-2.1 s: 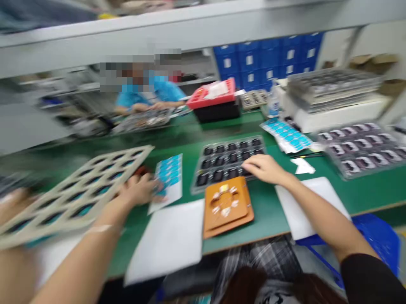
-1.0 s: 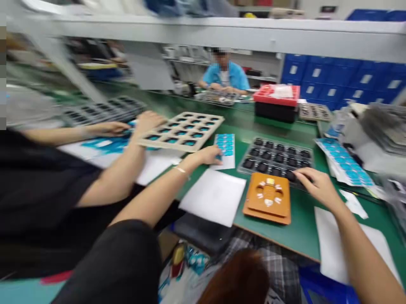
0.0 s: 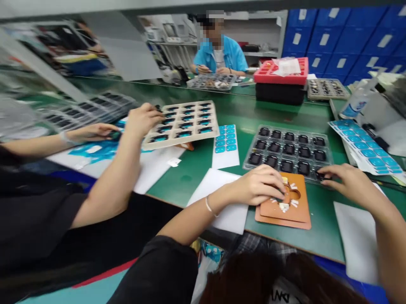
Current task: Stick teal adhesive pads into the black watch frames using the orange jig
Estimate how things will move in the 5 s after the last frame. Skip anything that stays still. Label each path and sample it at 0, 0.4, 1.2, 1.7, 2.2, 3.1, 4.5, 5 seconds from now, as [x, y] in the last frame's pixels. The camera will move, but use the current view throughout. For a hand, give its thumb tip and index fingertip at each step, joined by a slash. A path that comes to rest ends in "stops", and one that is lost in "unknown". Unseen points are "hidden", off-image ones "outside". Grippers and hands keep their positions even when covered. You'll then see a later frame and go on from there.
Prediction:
black watch frame: [324, 176] [310, 178] [297, 189] [293, 185] [292, 186] [283, 192] [289, 188] [291, 191]
teal adhesive pad: hidden [283, 194] [285, 194] [285, 195] [283, 196] [283, 192] [289, 188] [291, 191]
left hand: [274, 192]/[282, 202] [272, 192]/[285, 198] [278, 217]/[286, 202] [279, 216]/[285, 202] [279, 214]/[284, 201] [282, 207]/[281, 182] [283, 201]/[288, 202] [283, 197]/[283, 183]
right hand: [321, 178]/[317, 174] [316, 178]/[308, 174] [293, 197]/[298, 185] [300, 187]/[295, 178] [292, 196]/[293, 180] [285, 204]/[284, 189] [285, 206]/[287, 177] [288, 209]/[287, 179]

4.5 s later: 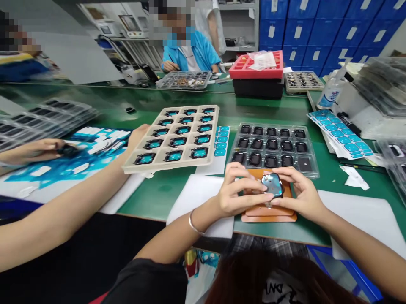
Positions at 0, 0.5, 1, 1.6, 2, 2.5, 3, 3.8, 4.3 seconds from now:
white sheet of teal adhesive pads: [218, 149] [218, 149] [222, 142] [234, 146] [232, 146] [228, 139] [234, 135] [245, 145] [242, 144]
black watch frame: [272, 184] [274, 187] [311, 159] [312, 160] [313, 160] [313, 159] [311, 162] hidden hidden
black watch frame: [287, 161] [287, 161] [287, 161] [287, 161] [287, 161] [287, 161] [287, 161] [299, 164] [294, 162]
left hand: [267, 198]/[272, 199] [266, 195]/[265, 181] [234, 148]/[226, 143] [232, 149]/[234, 149] [236, 155]/[229, 147] [231, 146]/[227, 140] [226, 142]/[219, 133] [249, 150]/[243, 145] [247, 155]/[241, 147]
right hand: [269, 204]/[270, 174] [272, 206]/[270, 176] [309, 163]/[307, 148] [318, 163]/[316, 156] [321, 163]/[316, 157] [316, 162]/[315, 159] [314, 163]/[313, 158] [292, 162]/[290, 161] [291, 164]/[287, 162]

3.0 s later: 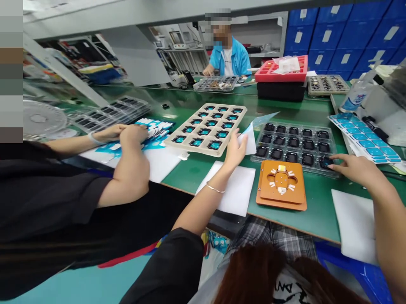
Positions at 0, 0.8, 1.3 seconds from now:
white sheet of teal adhesive pads: [254, 131] [263, 140] [260, 140]
left hand: [247, 135]/[241, 128] [265, 146]/[260, 141] [264, 150]/[259, 143]
right hand: [330, 164]/[330, 160] [307, 160]/[305, 159] [305, 162]/[302, 160]

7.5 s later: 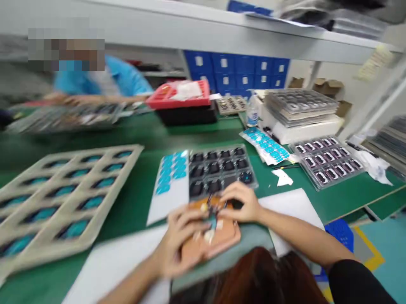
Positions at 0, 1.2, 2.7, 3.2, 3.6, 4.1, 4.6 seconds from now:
white sheet of teal adhesive pads: [169, 185] [169, 185] [167, 179] [174, 174] [179, 171] [184, 168] [186, 172]
black watch frame: [217, 203] [213, 207] [220, 192] hidden hidden hidden hidden
teal adhesive pad: [213, 220] [201, 225] [218, 192] hidden hidden hidden hidden
left hand: [204, 255]/[209, 229] [203, 240]/[202, 214] [172, 191]/[171, 178] unknown
right hand: [217, 216]/[220, 203] [219, 217]/[214, 208] [225, 198]/[219, 180] unknown

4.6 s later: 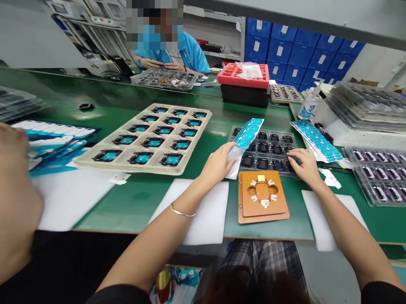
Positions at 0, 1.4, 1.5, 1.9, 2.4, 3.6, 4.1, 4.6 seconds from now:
white sheet of teal adhesive pads: [243, 144] [232, 152] stops
black watch frame: [290, 151] [280, 164] [278, 172] [276, 177] [280, 176] [277, 172] [273, 174] [268, 186]
teal adhesive pad: hidden [257, 194] [256, 192] [264, 192] [266, 187] [264, 192] stops
left hand: [236, 159]/[238, 145] [255, 199]/[251, 195] [262, 202]/[255, 195] [260, 203]/[262, 202] [261, 212]/[268, 200] [258, 223]/[267, 198] [262, 211]/[263, 198] [264, 204]/[261, 178]
right hand: [290, 158]/[285, 156] [283, 168]/[280, 161] [280, 175]/[275, 172] [277, 188]/[275, 186] [269, 191]/[273, 160] [266, 183]/[275, 168] [272, 183]/[268, 174] [267, 199]/[262, 188]

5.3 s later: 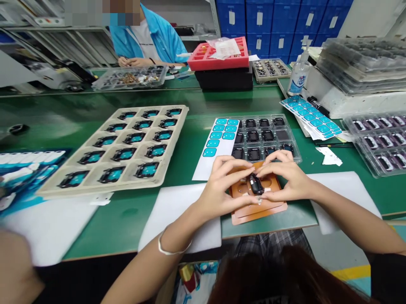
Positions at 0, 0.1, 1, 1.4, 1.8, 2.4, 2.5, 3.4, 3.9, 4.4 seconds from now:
white sheet of teal adhesive pads: [217, 147] [217, 147] [221, 145] [225, 145] [226, 147] stops
black watch frame: [255, 184] [262, 180] [291, 132] hidden hidden hidden hidden hidden [284, 136] [284, 136]
black watch frame: [267, 135] [267, 135] [267, 135] [267, 135] [269, 135] [270, 158] [271, 157] [275, 161] [274, 163] [267, 166]
left hand: [259, 206]/[259, 173] [254, 203]/[257, 160] [220, 154]/[219, 144] [221, 155]/[218, 141] [220, 149]/[209, 130] [257, 185]/[261, 173] [252, 180]/[254, 176] [240, 176]/[251, 179] [243, 182]/[257, 181] [249, 199]/[260, 193]
right hand: [260, 196]/[257, 179] [265, 196]/[261, 169] [287, 136]/[286, 122] [279, 140]/[276, 134] [270, 147]/[266, 140] [273, 154]/[265, 149] [275, 157]/[267, 153] [274, 159]/[269, 160] [277, 160]/[267, 162] [270, 172]/[263, 160]

